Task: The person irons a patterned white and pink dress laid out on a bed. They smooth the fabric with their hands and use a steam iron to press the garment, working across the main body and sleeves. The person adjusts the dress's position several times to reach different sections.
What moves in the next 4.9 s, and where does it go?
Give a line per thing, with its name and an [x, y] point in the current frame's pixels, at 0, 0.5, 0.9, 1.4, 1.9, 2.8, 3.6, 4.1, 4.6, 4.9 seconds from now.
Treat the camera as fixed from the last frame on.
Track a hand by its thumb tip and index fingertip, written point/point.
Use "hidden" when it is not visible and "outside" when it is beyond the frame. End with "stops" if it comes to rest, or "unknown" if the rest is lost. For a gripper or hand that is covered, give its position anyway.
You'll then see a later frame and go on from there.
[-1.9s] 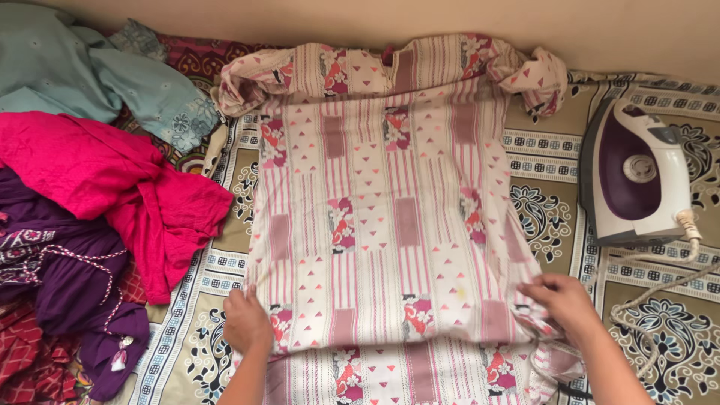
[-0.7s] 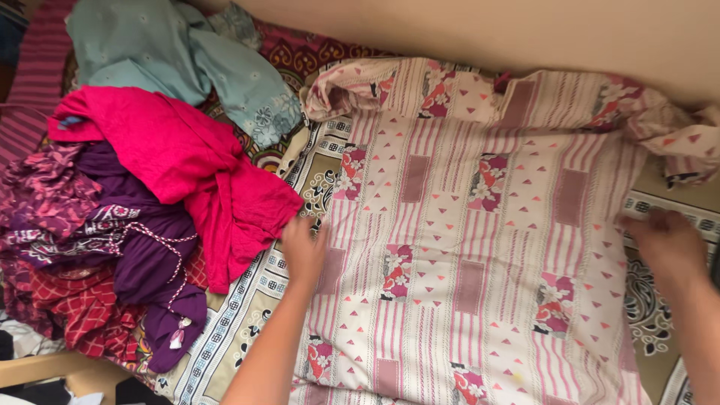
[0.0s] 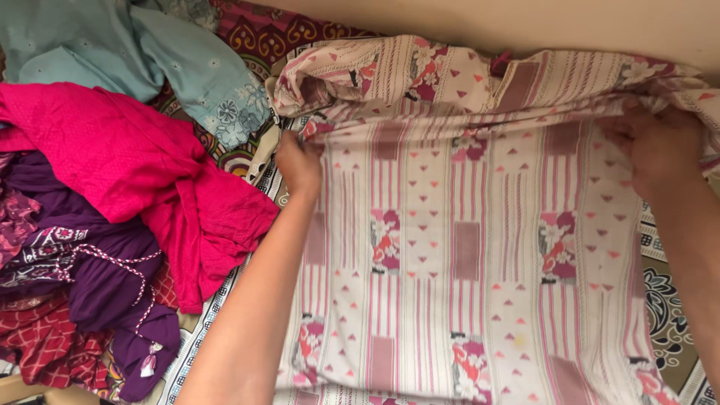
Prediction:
white and pink patterned dress: [459, 250] [455, 245] [451, 240] [464, 258] [474, 258] [457, 316] [442, 290] [441, 297] [443, 299] [448, 298]
left hand: [306, 143]/[303, 140] [361, 215]/[338, 184] [329, 323]/[317, 306] [286, 381]/[241, 369] [295, 394]/[273, 369] outside [361, 373]/[335, 299] [366, 371]/[338, 279] [370, 360]/[339, 273] [372, 356]/[338, 275]
right hand: [631, 107]/[628, 103] [558, 218]/[618, 184] [589, 352]/[630, 342] outside outside outside [504, 396]/[534, 311] [488, 385]/[543, 301] [491, 382]/[543, 301] [484, 348]/[555, 300]

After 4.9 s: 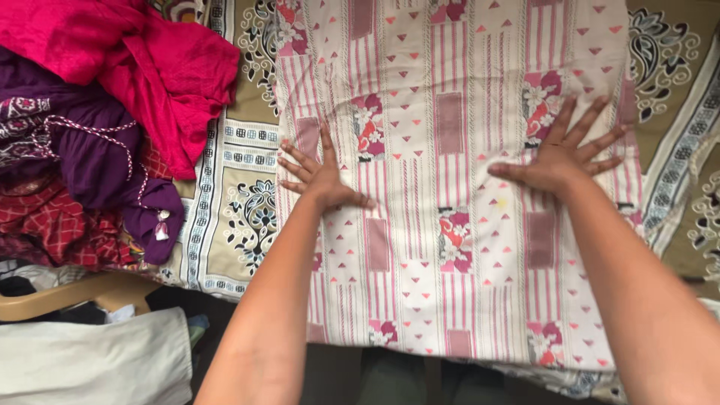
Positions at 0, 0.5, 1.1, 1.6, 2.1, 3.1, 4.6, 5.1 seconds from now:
white and pink patterned dress: [446, 126] [441, 111] [457, 103] [448, 107] [450, 112] [457, 112] [498, 104] [487, 108]
left hand: [371, 204]/[315, 131] [294, 94]/[264, 88] [256, 60]/[246, 59] [422, 118]/[411, 68] [401, 109]/[390, 64] [432, 108]/[433, 77] [661, 64]/[689, 74] [643, 48]/[667, 61]
right hand: [490, 168]/[577, 91] [573, 38]/[622, 14] outside [523, 106]/[559, 49] [534, 120]/[583, 66] [628, 109]/[655, 108] [665, 146]/[644, 132] [661, 181]/[657, 145]

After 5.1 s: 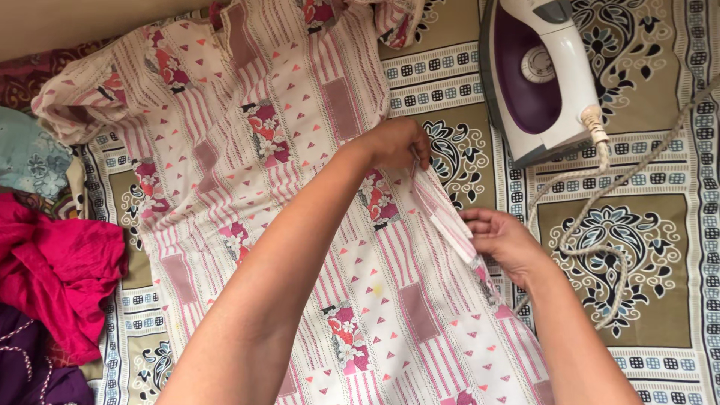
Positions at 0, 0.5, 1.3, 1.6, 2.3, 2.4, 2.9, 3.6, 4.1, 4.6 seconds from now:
left hand: [406, 162]/[425, 166] [413, 169]/[416, 159] [394, 124]/[401, 101] [314, 187]/[303, 170] [190, 320]/[177, 328] [187, 321]/[178, 327] [175, 340]/[169, 336] [173, 340]/[168, 336] [174, 339]/[171, 329] [173, 324]/[173, 327]
right hand: [465, 245]/[457, 217] [483, 231]/[477, 225] [481, 221]/[492, 220] [472, 220]/[487, 223] unknown

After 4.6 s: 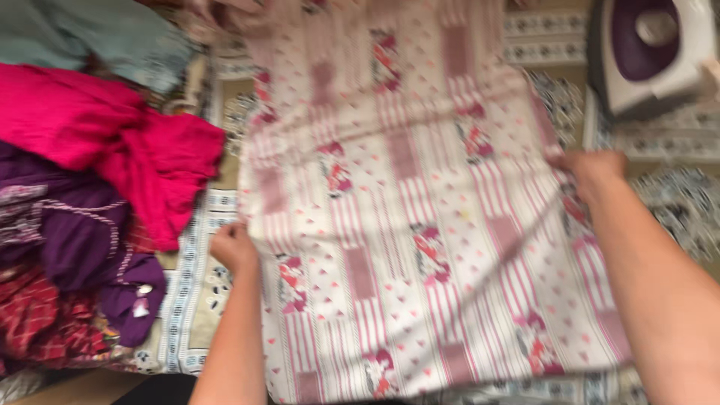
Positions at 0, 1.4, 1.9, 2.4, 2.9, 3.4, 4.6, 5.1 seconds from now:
white and pink patterned dress: [402, 155] [396, 174] [407, 167] [413, 163] [427, 150] [427, 147] [404, 150] [413, 154]
white and purple steam iron: [652, 45] [652, 45] [652, 45] [652, 45] [652, 45] [652, 45] [558, 180] [557, 144]
left hand: [240, 223]/[238, 226] [300, 164]/[298, 139] [518, 125]/[537, 127] [515, 105]/[508, 100] [533, 89]/[537, 77] [522, 69]/[530, 63] [523, 56]/[525, 49] outside
right hand: [549, 160]/[571, 164] [559, 186]/[556, 183] [567, 179]/[561, 182] [571, 181]/[564, 182] [569, 154]/[563, 148] [565, 161]/[586, 141] [549, 183]/[558, 196] [547, 135]/[551, 155]

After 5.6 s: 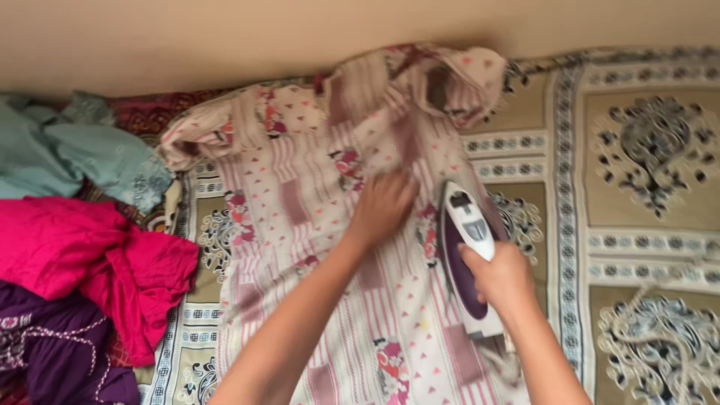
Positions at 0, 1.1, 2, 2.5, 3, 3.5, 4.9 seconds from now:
white and pink patterned dress: [362, 259] [358, 244] [357, 248] [357, 248] [357, 248] [357, 248] [346, 239]
white and purple steam iron: [472, 256] [426, 196] [416, 247] [386, 232] [361, 239] [344, 249] [248, 264]
left hand: [403, 195]/[409, 176] [250, 188]/[226, 185] [375, 230]/[364, 201] [351, 245]/[333, 219] [343, 247]/[329, 221] [310, 254]/[299, 229] [222, 278]/[216, 286]
right hand: [463, 243]/[476, 266] [421, 190]/[431, 209] [406, 240]/[420, 258] [375, 225]/[388, 241] [346, 227]/[361, 243] [330, 241]/[346, 259] [232, 264]/[257, 276]

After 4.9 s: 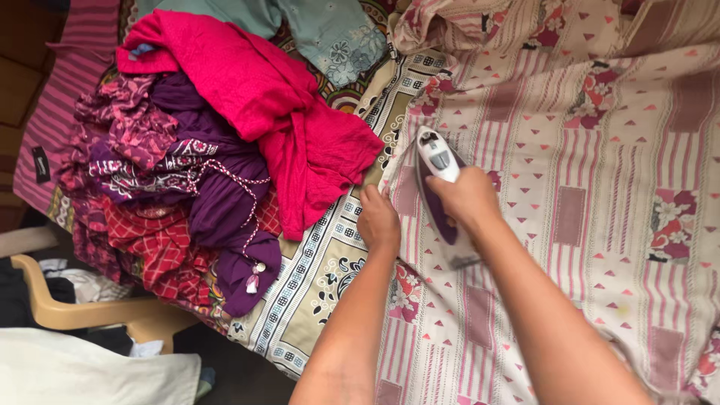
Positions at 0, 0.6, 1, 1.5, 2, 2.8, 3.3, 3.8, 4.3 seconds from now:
white and pink patterned dress: [562, 216] [569, 220] [563, 212] [555, 213] [549, 211] [561, 215] [566, 220] [577, 219] [568, 215]
white and purple steam iron: [446, 194] [432, 194] [421, 181] [420, 206] [416, 250] [401, 269] [398, 284] [441, 239] [472, 239]
left hand: [386, 190]/[375, 194] [392, 192]/[388, 205] [402, 211]/[389, 212] [404, 250]/[399, 239] [389, 265]/[377, 270] [381, 284]/[362, 281] [378, 286]/[361, 276] [373, 278]/[372, 268] [431, 207]/[423, 179]
right hand: [433, 187]/[450, 210] [421, 174]/[433, 196] [411, 167]/[425, 186] [408, 190]/[424, 206] [407, 236]/[424, 257] [388, 258]/[405, 271] [381, 279]/[400, 292] [430, 232]/[456, 242] [466, 229]/[491, 252]

